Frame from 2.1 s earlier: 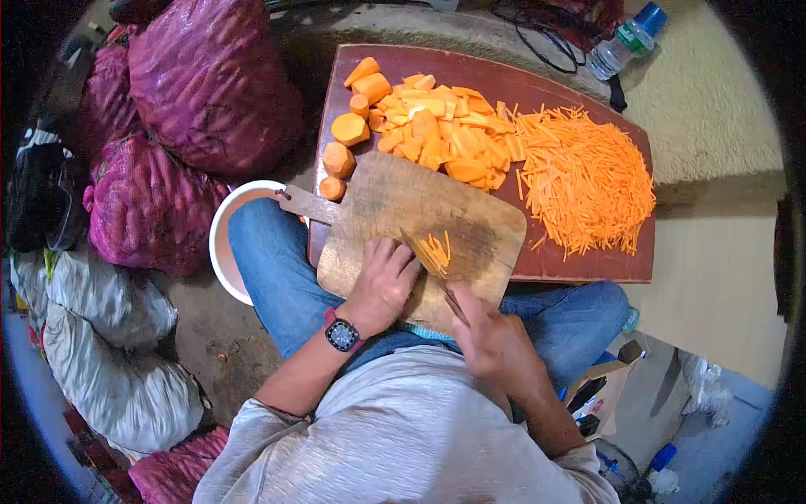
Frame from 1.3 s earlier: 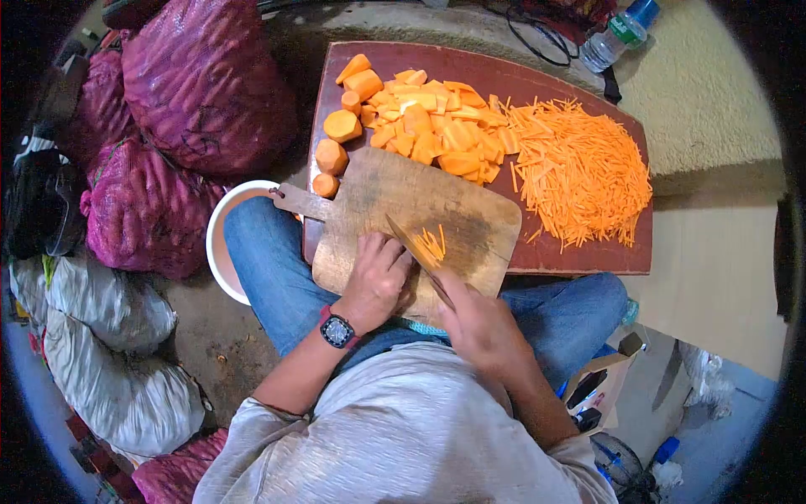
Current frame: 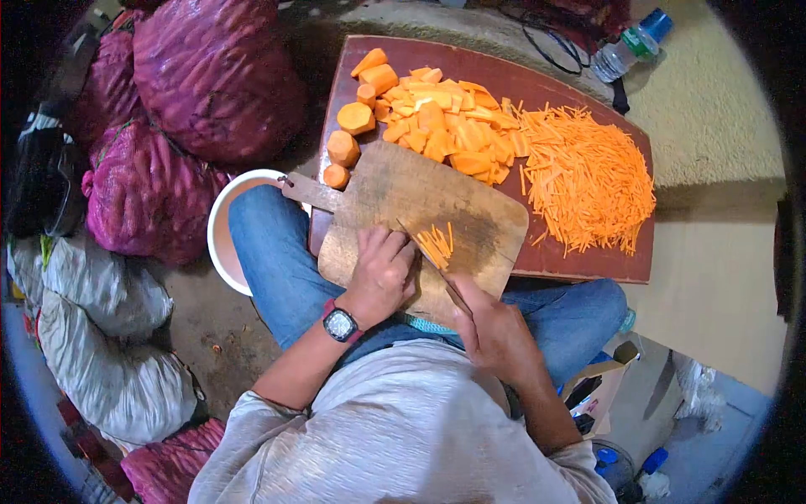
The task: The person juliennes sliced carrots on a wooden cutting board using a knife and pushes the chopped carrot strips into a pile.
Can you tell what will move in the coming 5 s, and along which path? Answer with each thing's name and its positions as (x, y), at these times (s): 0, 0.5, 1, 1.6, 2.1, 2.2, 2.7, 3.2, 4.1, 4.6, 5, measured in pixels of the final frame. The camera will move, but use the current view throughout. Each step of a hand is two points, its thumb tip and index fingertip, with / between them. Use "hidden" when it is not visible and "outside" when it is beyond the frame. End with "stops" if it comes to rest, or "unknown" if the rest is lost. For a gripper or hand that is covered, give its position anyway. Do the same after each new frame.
kitchen knife: (432, 262) (419, 244) (424, 273) (597, 224) (580, 239) (581, 246) (573, 220) (573, 219) (565, 223) (485, 260) (457, 270)
carrot slice: hidden hidden hidden hidden hidden hidden hidden hidden (455, 103) (435, 237) (425, 244)
left hand: (405, 276)/(414, 246) (407, 273)/(414, 247) (389, 225)/(387, 221) (404, 237)/(403, 228) (576, 221)/(588, 192) (576, 212)/(591, 188) (514, 130)/(530, 115) (486, 113)/(496, 108) (473, 104)/(471, 89) (431, 249)/(430, 221) (424, 265)/(427, 247)
right hand: (456, 311)/(449, 277) (446, 293)/(443, 264) (450, 330)/(453, 295) (600, 253)/(606, 234) (570, 278)/(579, 248) (570, 274)/(577, 245) (571, 264)/(586, 238) (570, 262)/(584, 236) (565, 263)/(578, 239) (502, 310)/(508, 268) (480, 323)/(482, 284)

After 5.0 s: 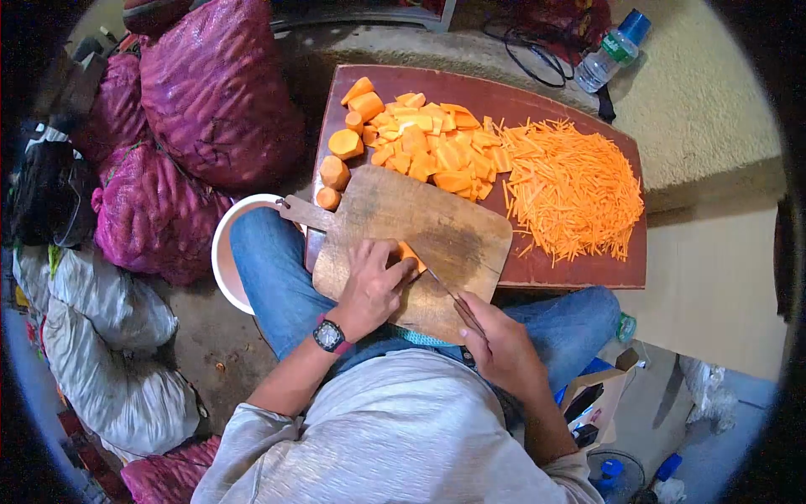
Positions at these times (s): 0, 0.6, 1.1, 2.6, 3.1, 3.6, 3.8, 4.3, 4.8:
kitchen knife: (440, 281) (430, 277) (411, 258) (406, 260) (415, 271) (403, 259) (415, 273) (402, 259) (415, 274)
left hand: (410, 279)/(412, 261) (402, 289)/(409, 265) stops
right hand: (464, 330)/(464, 293) (455, 329)/(453, 293) (437, 310)/(435, 279) (429, 308)/(429, 276) (440, 321)/(437, 287) (430, 307)/(426, 278) (437, 320)/(434, 288) (428, 306)/(425, 279) (435, 318)/(430, 288)

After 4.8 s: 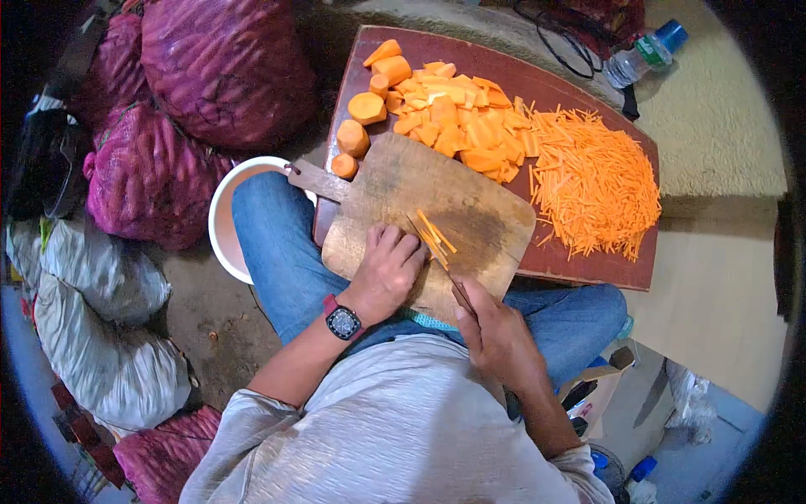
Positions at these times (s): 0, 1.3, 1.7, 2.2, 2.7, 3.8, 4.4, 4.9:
kitchen knife: (438, 258) (424, 237) (426, 244) (429, 250) (418, 236) (590, 219) (570, 214) (574, 240)
left hand: (416, 270)/(423, 246) (417, 270)/(422, 247) (415, 272)/(421, 248) (413, 274)/(419, 254) (419, 273)/(419, 260) (413, 237)/(414, 231) (421, 233)/(423, 228) (569, 205)/(575, 179)
right hand: (457, 307)/(453, 274) (446, 291)/(446, 260) (449, 294)/(449, 264) (447, 301)/(448, 270) (442, 287)/(441, 260) (589, 251)/(592, 235) (571, 251)/(581, 230) (558, 267)/(569, 242)

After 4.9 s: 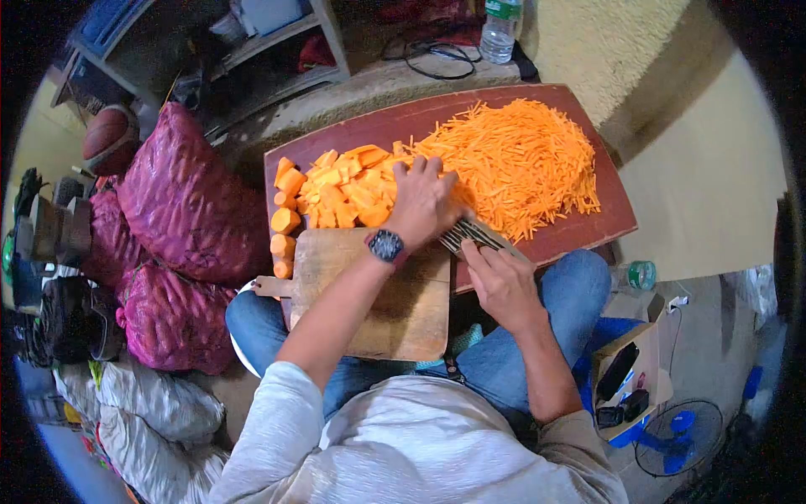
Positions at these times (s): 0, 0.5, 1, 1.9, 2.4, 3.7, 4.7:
kitchen knife: (476, 237) (452, 228) (461, 228) (405, 279) (378, 307) (364, 301) (357, 303)
left hand: (465, 207)/(455, 182) (410, 167)/(410, 149) (394, 196)/(387, 177) (351, 314)/(360, 292) (362, 318)/(358, 297) (363, 322)/(365, 304) (359, 323)/(361, 305)
right hand: (476, 269)/(469, 242) (467, 270)/(464, 241) (472, 259)/(477, 231) (433, 313)/(425, 280) (407, 340)/(397, 308) (392, 342)/(387, 313) (387, 338)/(381, 313)

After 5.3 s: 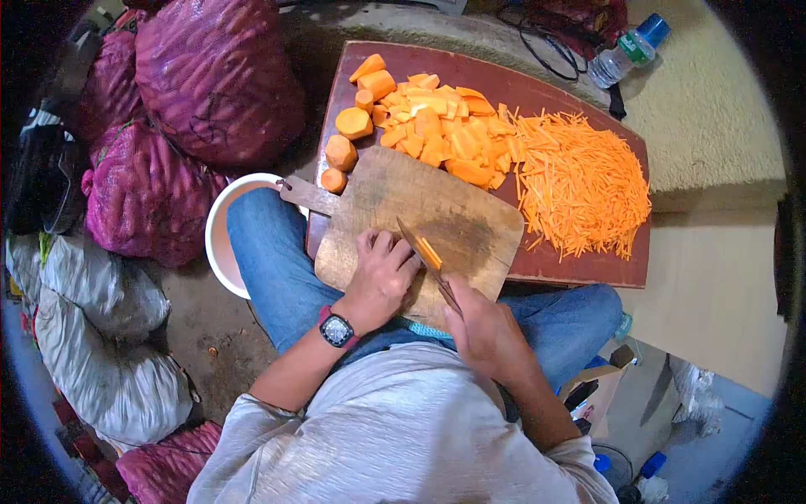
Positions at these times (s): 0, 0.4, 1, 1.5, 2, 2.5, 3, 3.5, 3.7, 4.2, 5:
kitchen knife: (426, 261) (419, 254) (422, 262) (418, 257) (414, 256) (425, 274) (511, 240) (561, 233) (566, 211) (549, 210) (476, 257)
carrot slice: hidden hidden hidden hidden hidden hidden hidden hidden hidden (476, 166) (438, 240)
left hand: (408, 279)/(417, 257) (408, 280)/(417, 258) (406, 285)/(415, 258) (408, 282)/(414, 258) (406, 281)/(410, 264) (384, 240)/(380, 242) (402, 247)/(400, 246) (444, 245)/(441, 239) (462, 222)/(462, 210) (472, 183)/(490, 172) (431, 263)/(434, 245)
right hand: (449, 312)/(449, 285) (444, 308)/(443, 279) (446, 313)/(444, 285) (442, 301)/(438, 273) (439, 303)/(437, 276) (455, 323)/(456, 297) (524, 280)/(528, 258) (565, 268)/(568, 250) (574, 250)/(570, 237) (554, 244)/(553, 223) (491, 301)/(491, 270)

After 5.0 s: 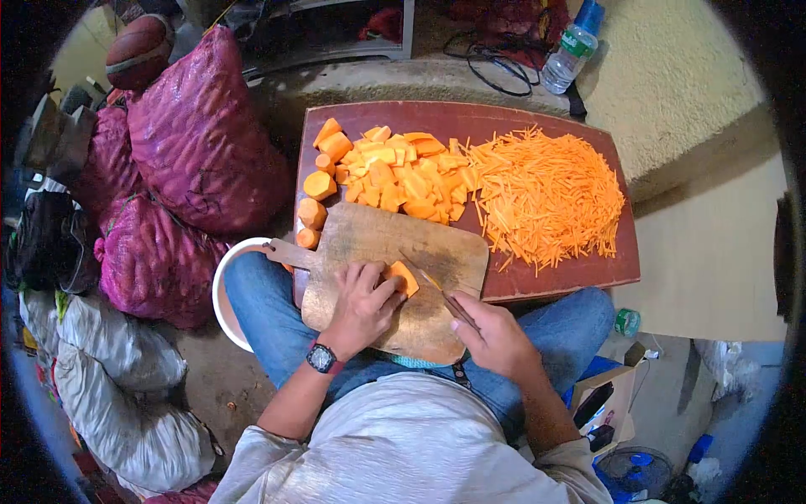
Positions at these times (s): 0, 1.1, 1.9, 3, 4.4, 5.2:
kitchen knife: (436, 286) (394, 287) (392, 289) (398, 302) (398, 307) (392, 306)
left hand: (399, 299)/(398, 282) (395, 314)/(401, 294) (388, 314)/(397, 292) (383, 317)/(388, 295) (381, 320)/(381, 298) (379, 323)/(379, 303)
right hand: (456, 325)/(453, 296) (420, 336)/(417, 307) (418, 336)/(416, 310) (425, 345)/(423, 323) (425, 348)/(420, 322) (419, 345)/(416, 320)

